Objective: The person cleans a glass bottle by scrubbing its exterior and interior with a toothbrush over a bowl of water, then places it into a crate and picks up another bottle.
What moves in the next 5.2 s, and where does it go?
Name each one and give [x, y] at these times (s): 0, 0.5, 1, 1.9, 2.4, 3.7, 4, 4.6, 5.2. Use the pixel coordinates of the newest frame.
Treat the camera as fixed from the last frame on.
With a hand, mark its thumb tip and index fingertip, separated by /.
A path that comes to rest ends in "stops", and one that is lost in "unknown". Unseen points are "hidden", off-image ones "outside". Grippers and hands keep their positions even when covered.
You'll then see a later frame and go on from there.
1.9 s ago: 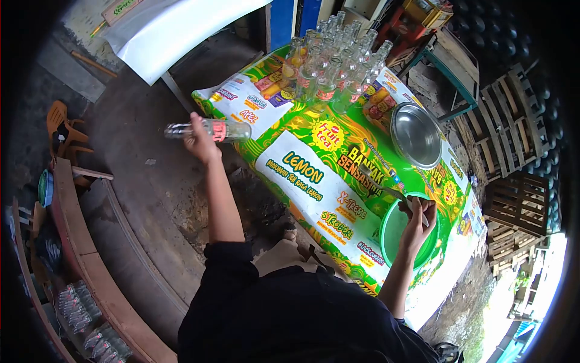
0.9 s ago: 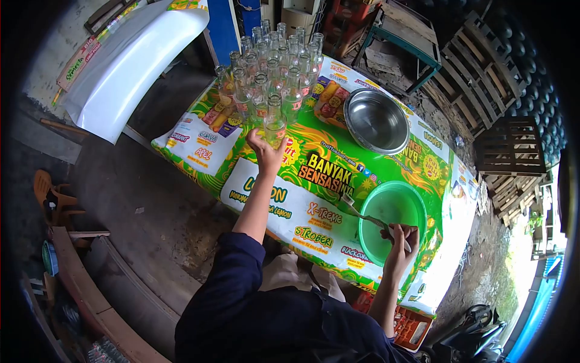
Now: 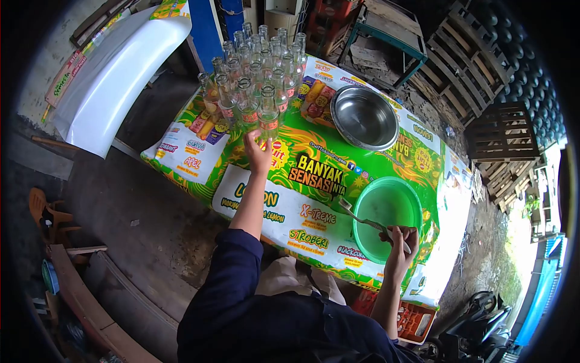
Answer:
green and white toothbrush: [370, 223] [411, 255] [428, 272] [422, 321] [407, 293] [482, 358] [501, 308] [483, 248] [468, 254]
clear glass bottle with red label: hidden hidden hidden [413, 316] hidden [462, 330] [456, 292] [418, 247] [407, 243]
left hand: [270, 139]/[260, 133] [289, 144]/[269, 135] [408, 254]/[410, 238] [435, 323]/[440, 306] [423, 312]/[431, 299] [437, 319]/[453, 291] [432, 304]/[443, 265] [394, 260]/[395, 225] [388, 256]/[388, 232]
right hand: [398, 228]/[401, 237] [435, 271]/[428, 272] [432, 292]/[428, 292] [411, 316]/[415, 320] [402, 294]/[401, 296] [469, 347]/[471, 353] [482, 306]/[484, 307] [460, 253]/[463, 252] [451, 256]/[446, 256]

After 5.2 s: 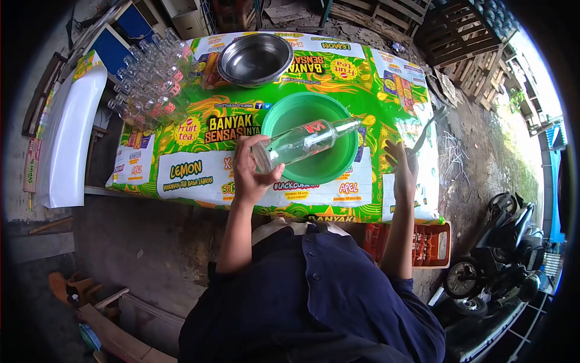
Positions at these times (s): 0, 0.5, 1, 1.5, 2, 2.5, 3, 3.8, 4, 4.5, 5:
green and white toothbrush: [423, 134] [350, 158] [334, 150] [328, 145] [337, 145] [335, 147] [320, 149] [338, 155] [323, 153] [330, 144] [326, 143]
clear glass bottle with red label: [304, 142] [294, 146] [296, 146] [296, 147] [298, 147] [295, 146] [291, 149] [294, 148] [291, 147] stops
left hand: [283, 164]/[266, 139] [288, 162]/[274, 143] [288, 166]/[277, 146] [288, 167]/[279, 148] [287, 168]/[279, 149] [287, 166]/[274, 149] [285, 168]/[273, 146] [291, 166]/[273, 146] [289, 165]/[270, 150] [286, 163]/[269, 149] [284, 168]/[264, 153]
right hand: [400, 144]/[396, 147] [360, 180]/[361, 173] [340, 173]/[339, 159] [329, 173]/[334, 157] [336, 161]/[339, 147] [333, 167]/[338, 150] [323, 178]/[325, 159] [337, 177]/[342, 165] [326, 184]/[330, 167] [332, 168]/[333, 156] [326, 169]/[330, 152]

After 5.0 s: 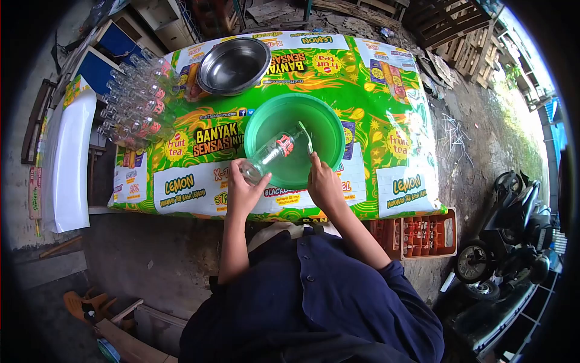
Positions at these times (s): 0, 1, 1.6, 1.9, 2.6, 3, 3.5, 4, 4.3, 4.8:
green and white toothbrush: [310, 146] [313, 156] [314, 156] [315, 156] [314, 157] [320, 157] [315, 169] [306, 153] [323, 160] [313, 151]
left hand: [269, 176]/[247, 163] [270, 180]/[260, 156] [190, 202]/[196, 195] [182, 257]/[175, 258] [156, 211]/[208, 175] [281, 188]/[268, 158] [263, 166]/[249, 158] [269, 176]/[250, 157] [268, 173]/[248, 161] [273, 175]/[247, 162]
right hand: [312, 173]/[315, 154] [316, 183]/[318, 166] [321, 184]/[320, 168] [321, 183]/[321, 165] [323, 183]/[321, 166] [326, 184]/[327, 169] [320, 190]/[320, 179] [313, 181]/[313, 165] [327, 181]/[329, 165] [319, 175]/[318, 160]

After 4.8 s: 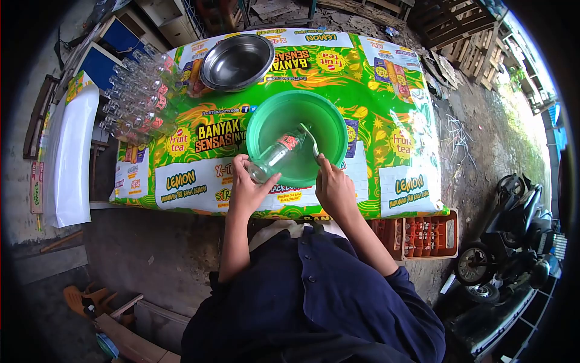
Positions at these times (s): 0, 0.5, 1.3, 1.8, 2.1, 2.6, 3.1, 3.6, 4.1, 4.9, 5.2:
green and white toothbrush: [315, 148] [315, 149] [306, 156] [308, 145] [302, 162] [305, 146] [302, 149] [332, 129] [321, 60] [333, 121] [330, 160]
clear glass bottle with red label: [277, 152] [277, 155] [269, 151] [272, 146] [272, 147] [273, 149] [274, 148] [276, 147] [286, 128] [283, 125] [290, 139]
left hand: [275, 172]/[249, 158] [270, 172]/[251, 165] [266, 166]/[236, 153] [269, 167]/[231, 146] [257, 156]/[225, 151] [258, 155]/[224, 153] [258, 156]/[225, 152] [250, 176]/[231, 159] [278, 176]/[248, 145] [284, 133]/[276, 118] [294, 155]/[279, 126]
right hand: [321, 173]/[321, 158] [321, 175]/[320, 157] [312, 190]/[314, 168] [310, 171]/[313, 153] [307, 193]/[312, 172] [310, 179]/[312, 155] [303, 167]/[306, 157] [339, 145]/[343, 156] [288, 91]/[299, 91] [334, 147]/[344, 154] [335, 174]/[341, 177]

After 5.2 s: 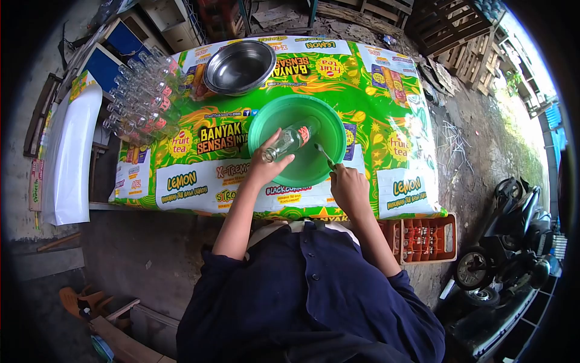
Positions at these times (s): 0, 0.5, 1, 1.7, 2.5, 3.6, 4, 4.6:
green and white toothbrush: [329, 161] [333, 160] [323, 153] [310, 159] [308, 154] [320, 136] [312, 139] [320, 153]
left hand: [294, 156]/[280, 128] [294, 177]/[282, 143] [274, 194]/[275, 156] [275, 153]/[275, 149] [286, 169]/[276, 157] [279, 167]/[273, 153] [280, 167]/[272, 153] [277, 162]/[269, 153]
right hand: [334, 173]/[340, 177] [340, 174]/[345, 176] [334, 176]/[331, 158] [328, 192]/[319, 167] [325, 184]/[313, 161] [329, 162]/[324, 141] [326, 169]/[318, 145] [328, 187]/[327, 161]

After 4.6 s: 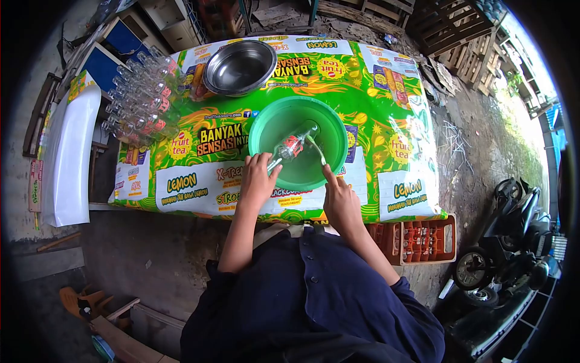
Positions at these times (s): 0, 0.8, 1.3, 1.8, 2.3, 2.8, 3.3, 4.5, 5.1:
green and white toothbrush: [322, 157] [302, 157] [319, 145] [319, 143] [299, 153] [319, 139] [304, 152] [307, 144] [305, 158]
left hand: [278, 166]/[270, 156] [275, 162]/[267, 153] [278, 166]/[268, 155] [275, 159]/[264, 153] [276, 158]/[266, 153] [272, 157]/[263, 155] [271, 154]/[263, 154] [272, 155]/[261, 153] [273, 162]/[261, 157]
right hand: [330, 191]/[329, 165] [316, 188]/[310, 166] [328, 174]/[323, 152] [326, 171]/[323, 150] [314, 187]/[307, 164] [323, 170]/[321, 147] [313, 186]/[309, 161] [318, 175]/[313, 153] [318, 189]/[310, 167]

